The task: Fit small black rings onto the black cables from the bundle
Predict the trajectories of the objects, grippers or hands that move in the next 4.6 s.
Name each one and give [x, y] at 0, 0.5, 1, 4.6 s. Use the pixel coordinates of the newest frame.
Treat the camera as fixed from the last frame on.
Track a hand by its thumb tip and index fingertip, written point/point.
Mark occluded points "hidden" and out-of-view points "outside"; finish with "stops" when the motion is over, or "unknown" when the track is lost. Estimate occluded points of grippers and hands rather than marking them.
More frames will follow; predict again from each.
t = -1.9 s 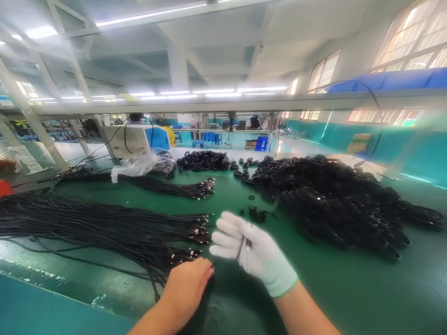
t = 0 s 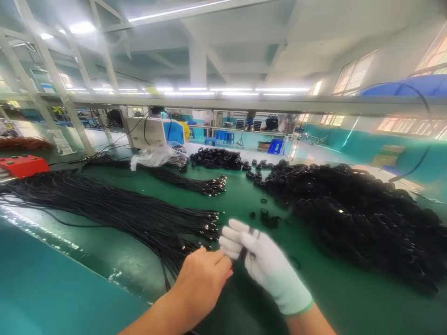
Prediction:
black cable with metal plugs: [244, 252] [223, 299] [242, 254] [208, 295]
left hand: [226, 266]/[223, 276] [216, 261]/[219, 267] [211, 273]/[215, 285] [201, 274]/[221, 276]
right hand: [243, 235]/[234, 230] [221, 286]/[211, 281] unknown

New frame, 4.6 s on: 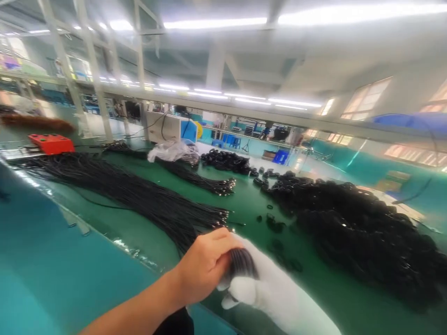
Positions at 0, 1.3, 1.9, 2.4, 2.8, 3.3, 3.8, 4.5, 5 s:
black cable with metal plugs: [241, 265] [246, 252] [255, 249] [251, 254] [302, 232] [291, 232] [281, 238] [262, 240] [261, 240]
small black ring: hidden hidden hidden hidden hidden hidden [263, 234] [255, 239] [255, 243]
left hand: [231, 251]/[249, 255] [238, 243]/[242, 237] [244, 252]/[246, 247] [239, 244]/[246, 245] [256, 228]/[256, 228] [271, 229]/[266, 234] [259, 229]/[255, 236] [252, 253]/[259, 230] [246, 245]/[253, 253]
right hand: [241, 284]/[224, 245] [239, 252]/[232, 250] [250, 246]/[242, 246] [242, 260]/[238, 257] [299, 225]/[286, 223] [282, 224]/[278, 222] [285, 243]/[266, 234] [254, 254]/[248, 229] [251, 252]/[252, 236]

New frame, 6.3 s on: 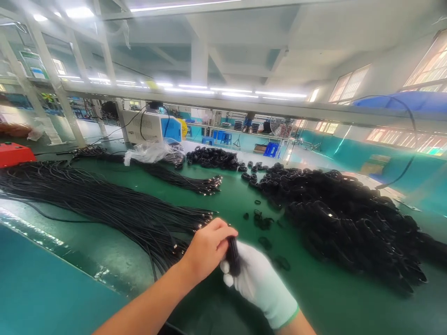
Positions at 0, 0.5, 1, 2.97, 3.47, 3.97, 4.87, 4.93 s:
black cable with metal plugs: [233, 256] [229, 250] [226, 250] [336, 211] hidden hidden hidden hidden
black cable with metal plugs: hidden hidden hidden hidden hidden [180, 234] [229, 229] [228, 230]
left hand: [221, 240]/[239, 236] [220, 239]/[230, 233] [220, 248]/[221, 251] [201, 245]/[203, 241] [123, 242]/[133, 240] [149, 206]/[158, 205] [203, 237]/[207, 235] [197, 241]/[200, 236]
right hand: [235, 238]/[225, 246] [228, 259]/[221, 240] [223, 264]/[219, 245] [343, 214]/[350, 209] unknown

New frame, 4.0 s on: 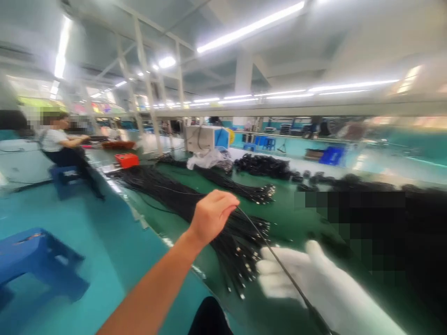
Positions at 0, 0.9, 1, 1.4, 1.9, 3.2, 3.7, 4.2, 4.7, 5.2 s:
black cable with metal plugs: [260, 234] [305, 242] [302, 243] [313, 287] [331, 278] [341, 289] [325, 294] [325, 276] [314, 293] [312, 281]
left hand: [232, 205]/[237, 205] [270, 243]/[273, 242] [264, 246]/[265, 241] [285, 290]/[286, 282] [317, 267]/[309, 272] unknown

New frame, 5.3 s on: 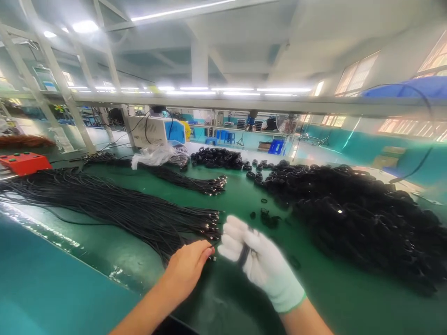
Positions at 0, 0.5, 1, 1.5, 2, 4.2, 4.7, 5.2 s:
black cable with metal plugs: [244, 253] [237, 256] [221, 283] [225, 293] [220, 274] outside outside [232, 292]
left hand: [211, 251]/[213, 263] [223, 270]/[219, 283] [219, 261]/[213, 257] [222, 268]/[218, 263] [214, 257]/[216, 260] unknown
right hand: [246, 234]/[234, 226] [235, 239]/[226, 229] [214, 275]/[204, 269] [224, 279]/[212, 281] [215, 280]/[200, 294] [323, 229]/[326, 262] outside [229, 265]/[214, 248]

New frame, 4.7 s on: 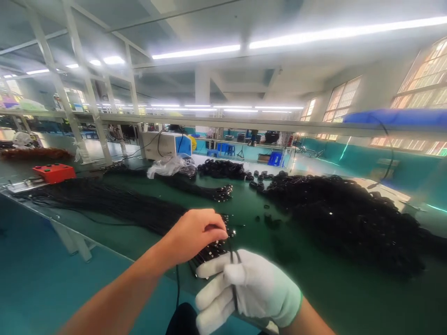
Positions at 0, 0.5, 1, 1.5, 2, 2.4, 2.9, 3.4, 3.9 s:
black cable with metal plugs: [233, 281] [250, 256] [251, 260] [254, 266] [248, 282] [255, 266] [239, 315] [252, 275] [241, 291]
left hand: [225, 231]/[224, 239] [225, 297]/[228, 310] [223, 270]/[226, 286] [232, 287]/[231, 304] [229, 273]/[231, 291] [230, 299]/[234, 310] [232, 278]/[235, 287] [223, 302]/[228, 316] [235, 288]/[228, 286]
right hand: [230, 268]/[204, 271] [248, 234]/[236, 228] [258, 238]/[250, 242] [249, 250]/[237, 244] [254, 263]/[243, 261] [254, 244]/[243, 235] [239, 305]/[232, 300] [252, 250]/[254, 257] [235, 273]/[229, 275]

